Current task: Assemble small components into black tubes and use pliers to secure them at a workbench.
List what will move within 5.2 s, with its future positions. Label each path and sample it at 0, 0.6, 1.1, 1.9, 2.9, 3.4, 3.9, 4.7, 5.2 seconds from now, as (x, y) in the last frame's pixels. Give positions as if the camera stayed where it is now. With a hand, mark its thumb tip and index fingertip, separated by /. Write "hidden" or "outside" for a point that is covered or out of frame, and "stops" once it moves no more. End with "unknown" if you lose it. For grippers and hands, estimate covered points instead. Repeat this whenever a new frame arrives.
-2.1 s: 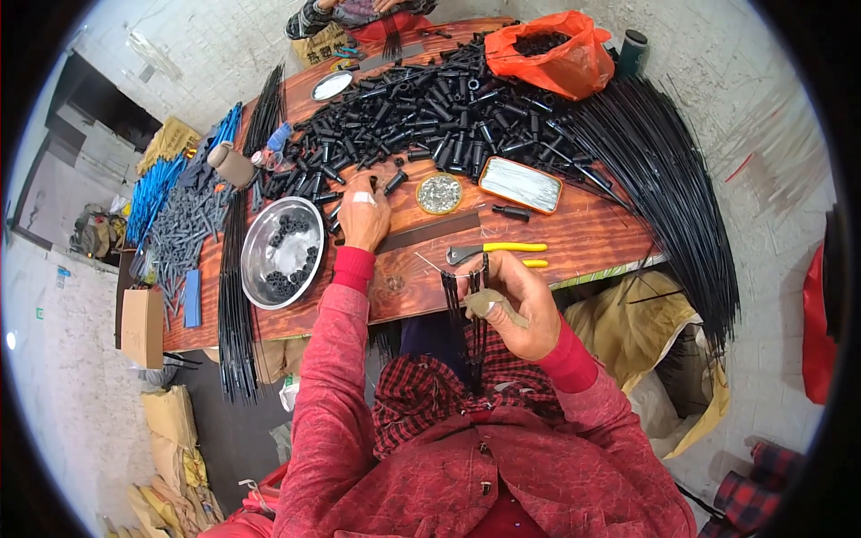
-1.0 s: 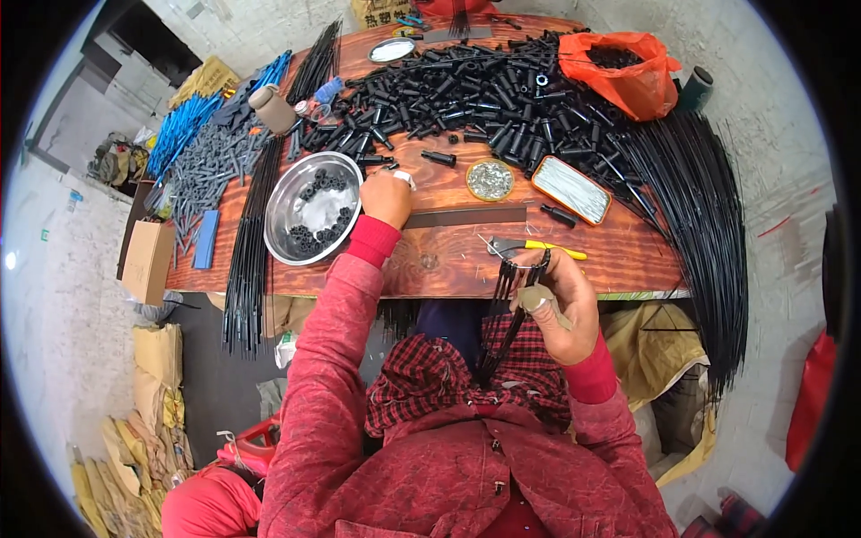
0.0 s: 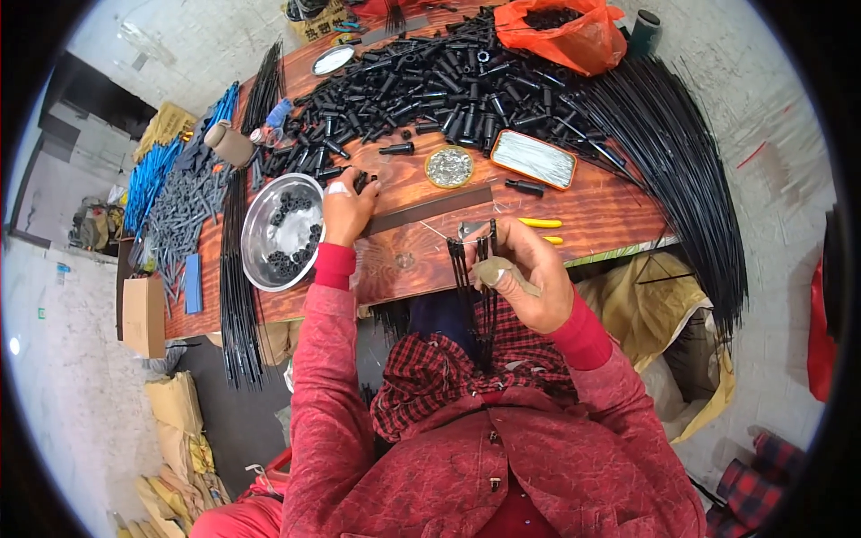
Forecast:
bundle of black umbrella ribs on a wire: (476, 299) (459, 304) (451, 316) (436, 316) (441, 311) (435, 299) (436, 301) (442, 305) (446, 308)
round black notched cap: hidden hidden hidden (384, 203) (415, 236) (405, 237) (409, 240) (413, 242) (420, 234)
black plastic tube: (361, 182) (372, 193) (391, 188) stops
left hand: (376, 184)/(364, 180) (371, 181)/(362, 164) (319, 223)/(316, 221) (370, 209)/(383, 185) (399, 237)/(422, 214) (385, 236)/(411, 214) (392, 233)/(413, 219) (396, 233)/(414, 217) (408, 263)/(411, 209)
right hand: (491, 274)/(473, 245) (491, 268)/(482, 237) (472, 281)/(466, 250) (438, 285)/(432, 263) (433, 286)/(428, 258) (430, 287)/(439, 264) (431, 287)/(442, 264) (433, 278)/(426, 255) (439, 266)/(441, 259)

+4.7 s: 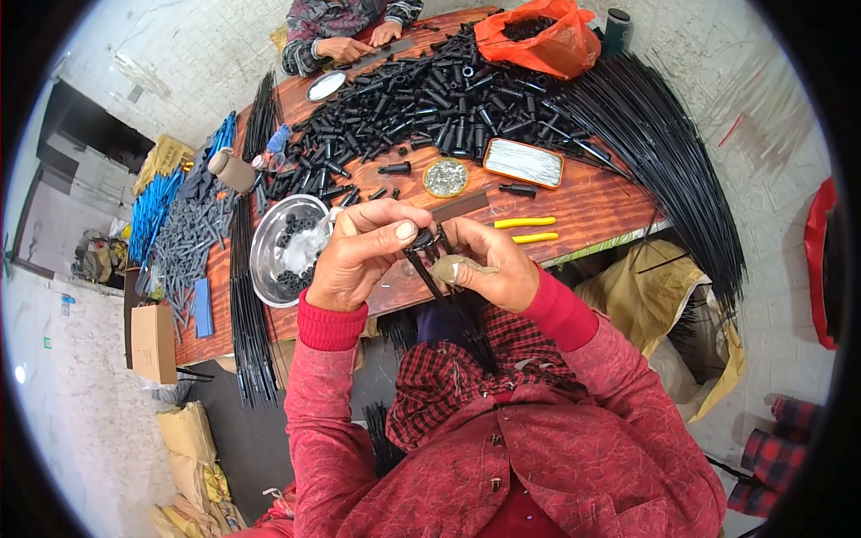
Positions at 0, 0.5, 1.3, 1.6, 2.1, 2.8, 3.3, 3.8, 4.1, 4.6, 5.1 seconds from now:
bundle of black umbrella ribs on a wire: (452, 296) (456, 297) (462, 296) (464, 302) (455, 283) (445, 280) (445, 286) (435, 297) (429, 295) (430, 287) (434, 285)
round black notched cap: (421, 238) (426, 231) (438, 237) (439, 242) (424, 217) (411, 220) (409, 228) (394, 240) (391, 236) (392, 236) (397, 227)
left hand: (405, 231)/(420, 216) (418, 257)/(417, 210) (428, 256)/(427, 222) (429, 264)/(422, 237) (422, 237)/(417, 202) (414, 233)/(410, 202) (428, 241)/(418, 201) (408, 245)/(411, 214) (408, 247)/(410, 211) (404, 246)/(402, 200) (416, 235)/(416, 222)
right hand: (441, 272)/(433, 252) (446, 257)/(447, 254) (457, 262)/(447, 249) (457, 268)/(454, 262) (440, 249)/(442, 237) (431, 263)/(444, 258) (427, 262)/(441, 261) (423, 282)/(445, 272) (413, 288)/(422, 289) (430, 258)/(419, 268) (456, 239)/(440, 219)

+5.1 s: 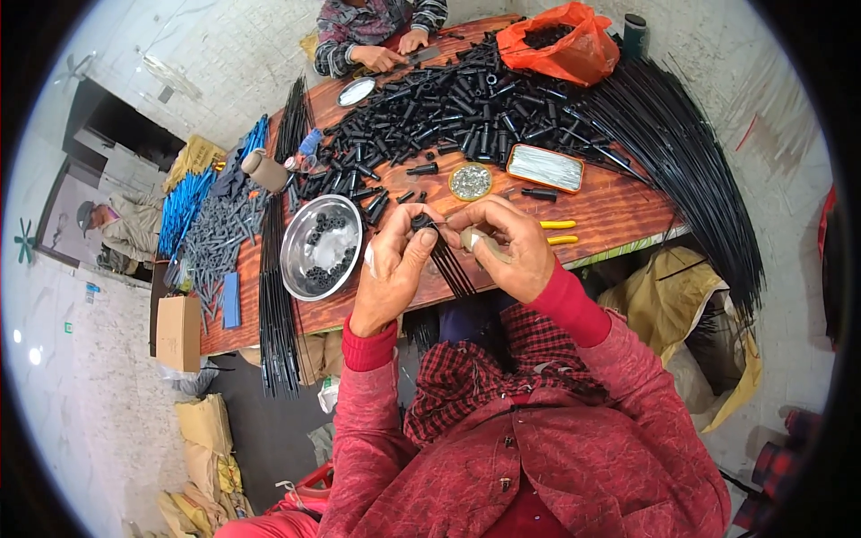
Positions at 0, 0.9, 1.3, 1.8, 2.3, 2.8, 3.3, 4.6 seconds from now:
bundle of black umbrella ribs on a wire: (455, 278) (464, 281) (464, 283) (463, 281) (461, 286) (465, 295) (463, 293) (464, 303)
yellow-handled pliers: (542, 233) (542, 233) (542, 233) (542, 233) (542, 233) (522, 234) (528, 221) (500, 229)
round black notched cap: (421, 223) (439, 227) (437, 229) (434, 227) (423, 225) (425, 226) (428, 222) (437, 228)
left hand: (438, 230)/(439, 219) (455, 231)/(454, 225) (457, 234)/(455, 229) (454, 231)/(451, 228) (443, 229)/(442, 223) (426, 232)/(450, 234) (437, 225)/(454, 204) (448, 235)/(458, 206)
right hand: (476, 236)/(462, 217) (473, 229)/(481, 229) (473, 220)/(466, 219) (476, 230)/(469, 229) (530, 212)/(521, 215) (532, 250)/(533, 229) (525, 219)/(523, 229) (530, 236)/(544, 216)

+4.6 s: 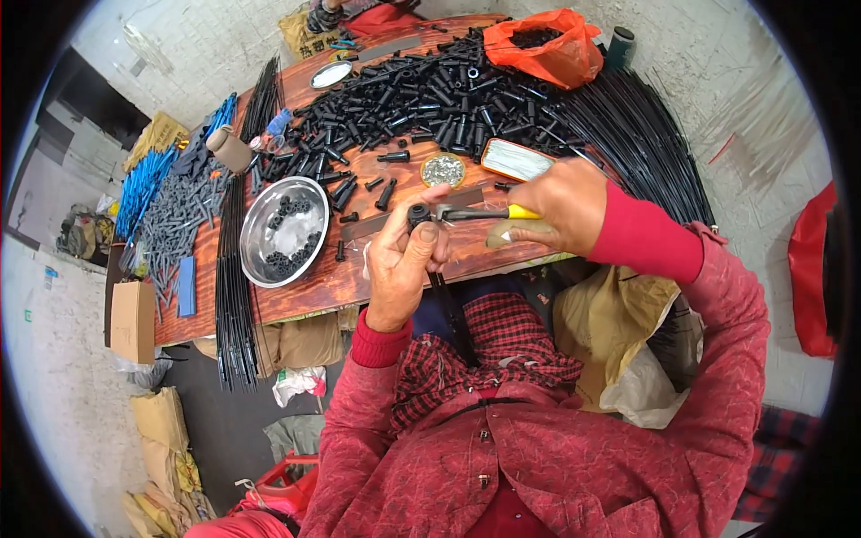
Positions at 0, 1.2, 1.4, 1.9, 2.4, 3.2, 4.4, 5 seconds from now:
bundle of black umbrella ribs on a wire: (443, 293) (453, 306) (449, 302) (446, 301) (445, 297) (442, 301) (434, 304) (417, 303)
yellow-handled pliers: (509, 213) (521, 253) (511, 239) (505, 248) (506, 268) (496, 254) (474, 271) (483, 247)
round black notched cap: (418, 214) (433, 230) (424, 223) (418, 224) (411, 222) (409, 227) (391, 235) (351, 236)
left hand: (432, 221)/(440, 193) (439, 245)/(464, 211) (433, 235)/(455, 203) (421, 234)/(450, 202) (393, 223)/(444, 195) (400, 236)/(442, 207) (378, 248)/(423, 218) (338, 240)/(374, 210)
right hand: (513, 228)/(527, 210) (547, 225)/(533, 283) (549, 263)/(531, 247) (532, 279)/(531, 246) (526, 296)/(509, 295) (530, 264)/(500, 278) (492, 279)/(485, 308) (489, 270)/(457, 298)

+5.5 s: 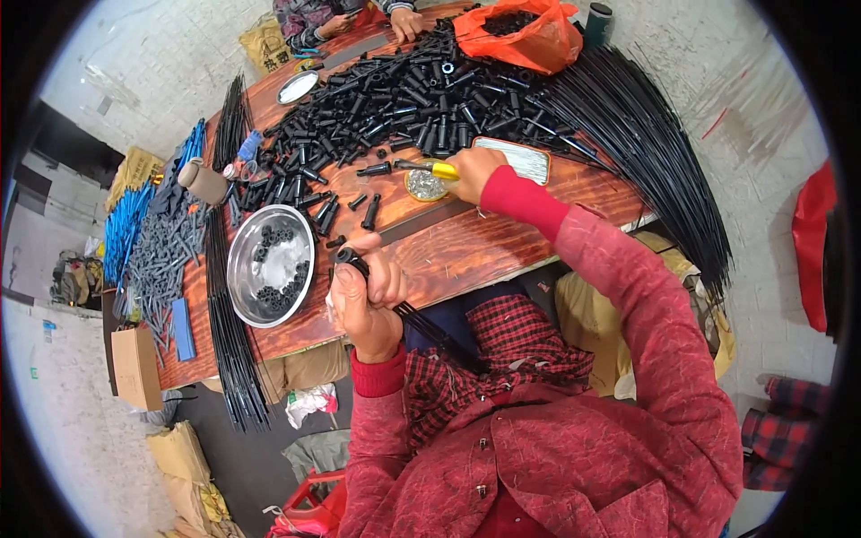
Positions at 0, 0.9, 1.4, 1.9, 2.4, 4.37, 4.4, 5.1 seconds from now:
bundle of black umbrella ribs on a wire: (414, 319) (403, 310) (405, 305) (413, 302) (438, 318) (445, 319) (445, 319) (450, 323)
yellow-handled pliers: (436, 168) (414, 171) (425, 156) (437, 164) (446, 192) (463, 197) stops
round black notched cap: (346, 256) (343, 250) (348, 245) (370, 234) (395, 243) (403, 242) (406, 243) (415, 236)
left hand: (337, 269)/(373, 236) (333, 262)/(370, 232) (336, 255)/(375, 226) (362, 243)/(397, 216) (425, 248)/(421, 226) (395, 250)/(422, 217) (398, 250)/(424, 217) (415, 243)/(432, 208)
right hand: (448, 183)/(451, 176) (437, 179)/(440, 172) (433, 174)/(441, 166) (432, 186)/(436, 198) (443, 233)/(446, 235) (444, 234)/(435, 238) (444, 231)/(435, 237) (444, 214)/(446, 236)

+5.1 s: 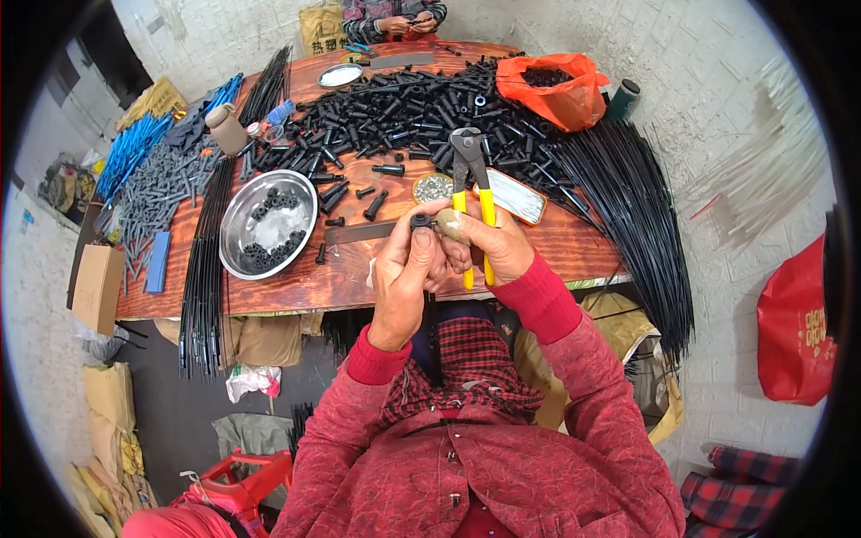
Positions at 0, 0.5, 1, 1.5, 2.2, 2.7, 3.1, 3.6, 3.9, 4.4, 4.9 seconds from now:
yellow-handled pliers: (472, 196) (469, 195) (468, 191) (465, 187) (492, 242) (498, 242) (496, 247) (490, 244) stops
left hand: (422, 226)/(442, 204) (420, 226)/(440, 205) (422, 225)/(440, 201) (423, 224)/(431, 194) (408, 230)/(434, 206) (410, 233)/(442, 217) (419, 235)/(442, 223) (417, 236)/(434, 226) (419, 241)/(440, 233) (421, 240)/(436, 234) (417, 239)/(441, 228)
right hand: (452, 209)/(446, 230) (450, 214)/(442, 230) (447, 210)/(438, 222) (438, 211)/(434, 219) (482, 255)/(495, 274) (494, 258)/(500, 255) (495, 262)/(502, 256) (490, 259)/(502, 268) (495, 261)/(499, 279) (494, 257)/(506, 275) (500, 264)/(501, 271)

